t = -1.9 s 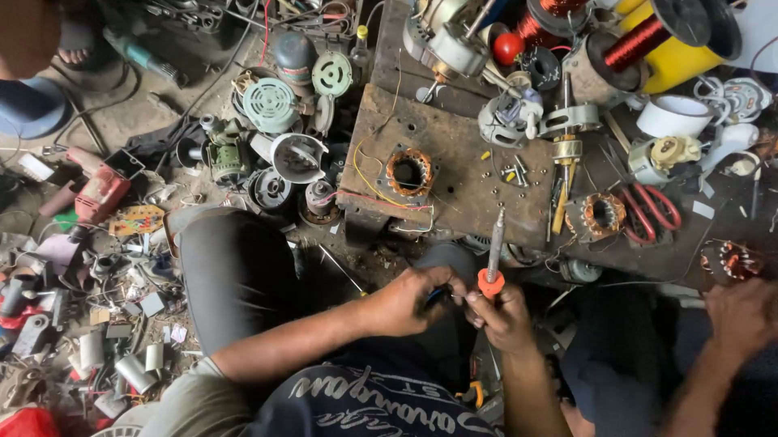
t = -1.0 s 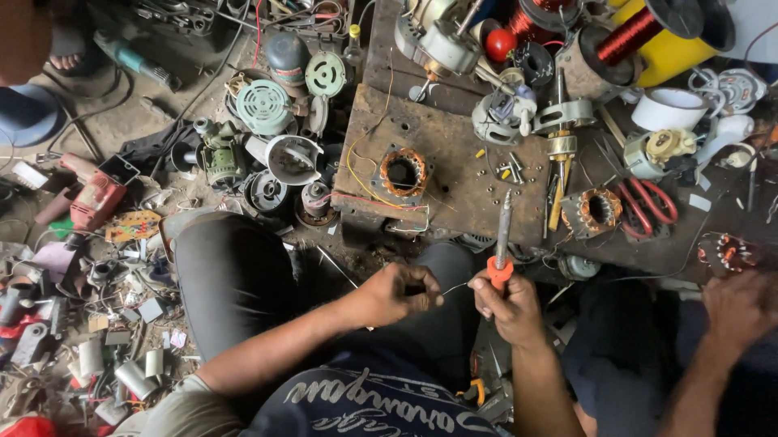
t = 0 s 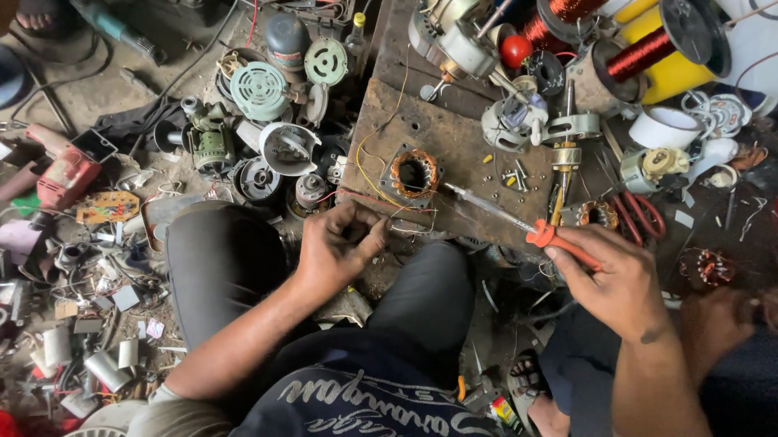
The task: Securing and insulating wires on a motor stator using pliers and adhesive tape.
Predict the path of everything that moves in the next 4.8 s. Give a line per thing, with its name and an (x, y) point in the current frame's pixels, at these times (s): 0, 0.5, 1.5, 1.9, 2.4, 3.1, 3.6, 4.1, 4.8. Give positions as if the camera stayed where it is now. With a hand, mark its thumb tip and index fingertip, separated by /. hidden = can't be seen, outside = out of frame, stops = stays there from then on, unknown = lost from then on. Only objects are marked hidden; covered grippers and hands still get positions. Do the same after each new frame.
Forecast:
solder wire on small blue spool: (360, 231) (367, 233) (369, 233) (372, 232) (376, 233) (382, 231) stops
left hand: (385, 228)/(378, 232) (389, 231)/(383, 236) (394, 232)/(387, 235) (396, 232)/(388, 236) (401, 232)/(391, 237) (405, 231)/(399, 234) (407, 226)/(399, 230) (408, 226)/(402, 230) (408, 224)/(405, 225)

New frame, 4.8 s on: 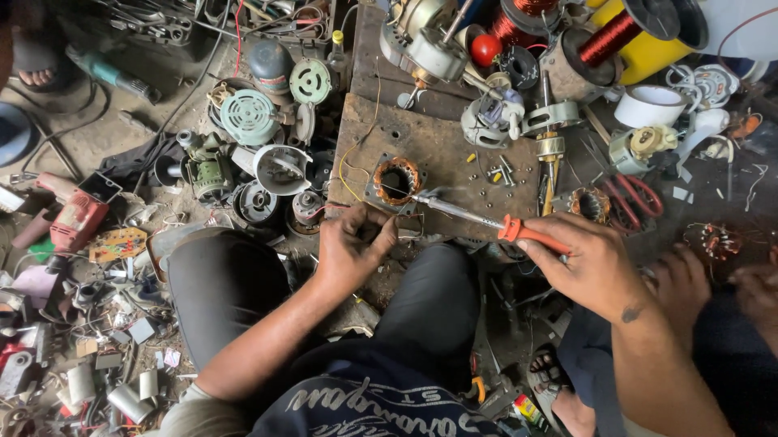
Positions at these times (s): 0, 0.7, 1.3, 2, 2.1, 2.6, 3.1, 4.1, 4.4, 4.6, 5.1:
orange-handled soldering iron: (496, 225) (531, 226) (491, 246) (472, 259) (472, 259) (469, 266) (468, 265) (464, 267) (464, 268) (464, 268) (479, 269)
solder wire on small blue spool: (371, 233) (372, 261) (419, 285) (375, 251) (376, 251) (379, 250) (380, 251) (382, 244) (383, 245) (385, 243) (407, 241)
left hand: (393, 227)/(389, 229) (407, 256)/(402, 258) (440, 291)/(435, 285) (403, 240)/(396, 242) (403, 241)/(394, 242) (408, 241)/(401, 242) (408, 240)/(402, 241) (406, 236)/(396, 240) (410, 239)/(398, 242) (415, 237)/(408, 242) (425, 235)/(418, 221)
right hand: (529, 246)/(527, 225) (539, 254)/(548, 242) (481, 280)/(480, 289) (492, 281)/(488, 276) (494, 280)/(488, 278) (491, 283)/(483, 295) (489, 280)/(482, 295) (489, 280)/(470, 288) (490, 282)/(469, 288) (488, 282)/(468, 289) (503, 285)/(489, 297)

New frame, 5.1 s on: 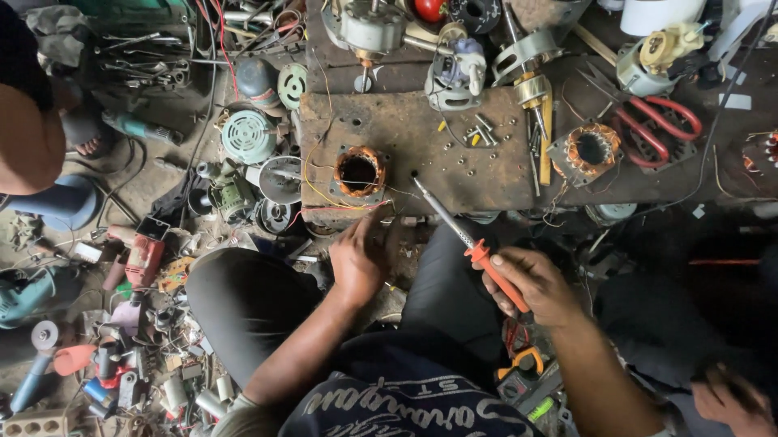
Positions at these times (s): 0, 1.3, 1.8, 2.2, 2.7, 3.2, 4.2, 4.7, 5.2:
orange-handled soldering iron: (470, 245) (419, 143) (422, 140) (441, 135) (467, 178) (455, 211) (462, 271) stops
solder wire on small blue spool: (381, 233) (384, 234) (361, 251) hidden hidden hidden hidden hidden hidden
left hand: (399, 223)/(387, 211) (403, 246)/(392, 219) (367, 259)/(362, 251) (317, 179)/(323, 130) (340, 276)/(345, 269) (377, 256)/(378, 253) (382, 198)/(388, 191) (380, 199)/(394, 183) (385, 193)/(391, 183)
right hand: (498, 258)/(486, 273) (411, 184)/(416, 188) (414, 178)/(418, 182) (421, 174)/(424, 174) (445, 208)/(436, 205) (440, 244)/(439, 255) (480, 295)/(471, 299) (478, 293)/(464, 298) (481, 291)/(462, 299)

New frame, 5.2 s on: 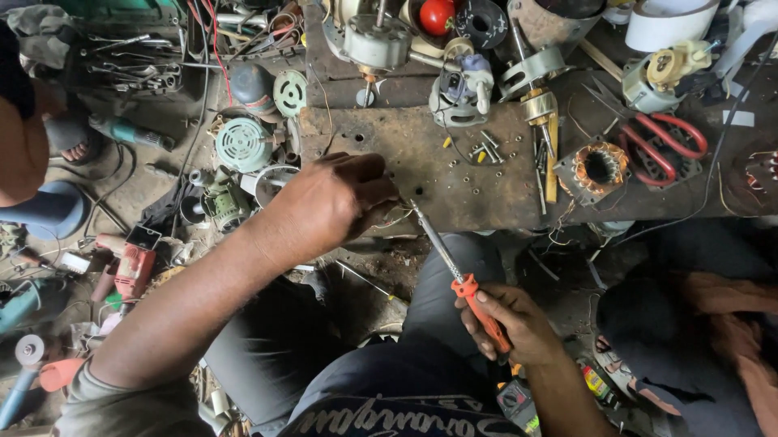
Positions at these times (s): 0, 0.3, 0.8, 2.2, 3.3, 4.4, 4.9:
left hand: (384, 203)/(390, 194) (381, 205)/(392, 192) (373, 230)/(373, 218) (370, 239)/(372, 229) (379, 228)/(376, 216) (399, 182)/(428, 176) (401, 182)/(397, 188)
right hand: (482, 298)/(462, 306) (481, 297)/(460, 304) (484, 298)/(462, 305) (471, 297)/(454, 303) (465, 293)/(447, 300) (468, 288)/(450, 299) (469, 288)/(451, 298)

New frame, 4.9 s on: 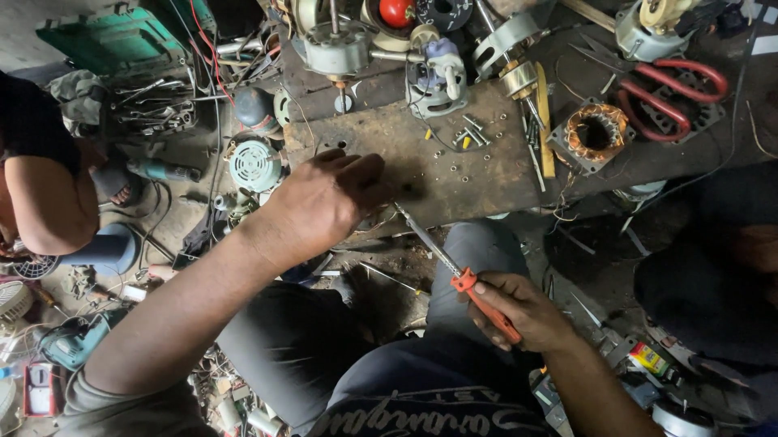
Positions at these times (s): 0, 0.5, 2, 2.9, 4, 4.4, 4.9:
left hand: (379, 196)/(379, 201) (391, 197)/(383, 197) (394, 195)/(382, 199) (393, 194)/(392, 201) (376, 234)/(379, 213) (377, 235)/(377, 219) (375, 231)/(375, 220)
right hand: (481, 287)/(464, 298) (481, 289)/(464, 299) (477, 288)/(463, 299) (475, 289)/(459, 301) (474, 292)/(457, 300) (468, 293)/(454, 291) (466, 296)/(451, 295)

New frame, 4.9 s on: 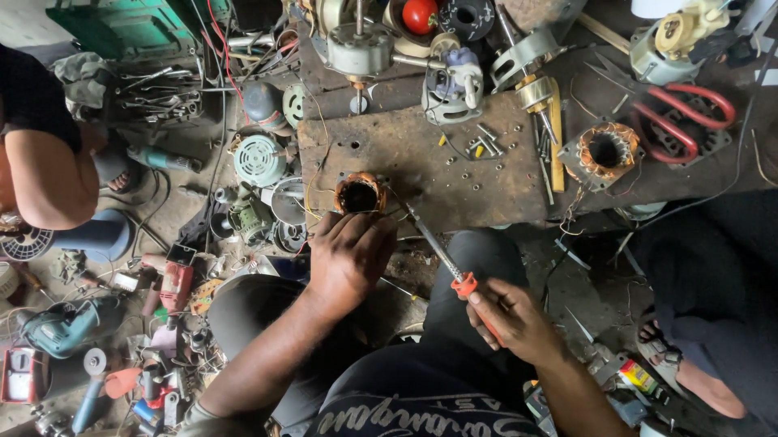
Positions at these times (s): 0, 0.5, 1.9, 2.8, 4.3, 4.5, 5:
orange-handled soldering iron: (458, 277) (458, 278) (466, 278) (461, 279) (465, 279) (465, 279) (495, 274)
left hand: (390, 230)/(391, 218) (394, 233)/(392, 224) (390, 231)/(393, 215) (390, 232)/(392, 220) (394, 229)/(396, 215) (392, 228)/(395, 214) (372, 275)/(370, 262)
right hand: (474, 301)/(458, 299) (475, 300)/(463, 303) (480, 302)/(465, 295) (477, 305)/(465, 306) (480, 304)/(466, 303) (480, 304)/(466, 302) (502, 309)/(493, 298)

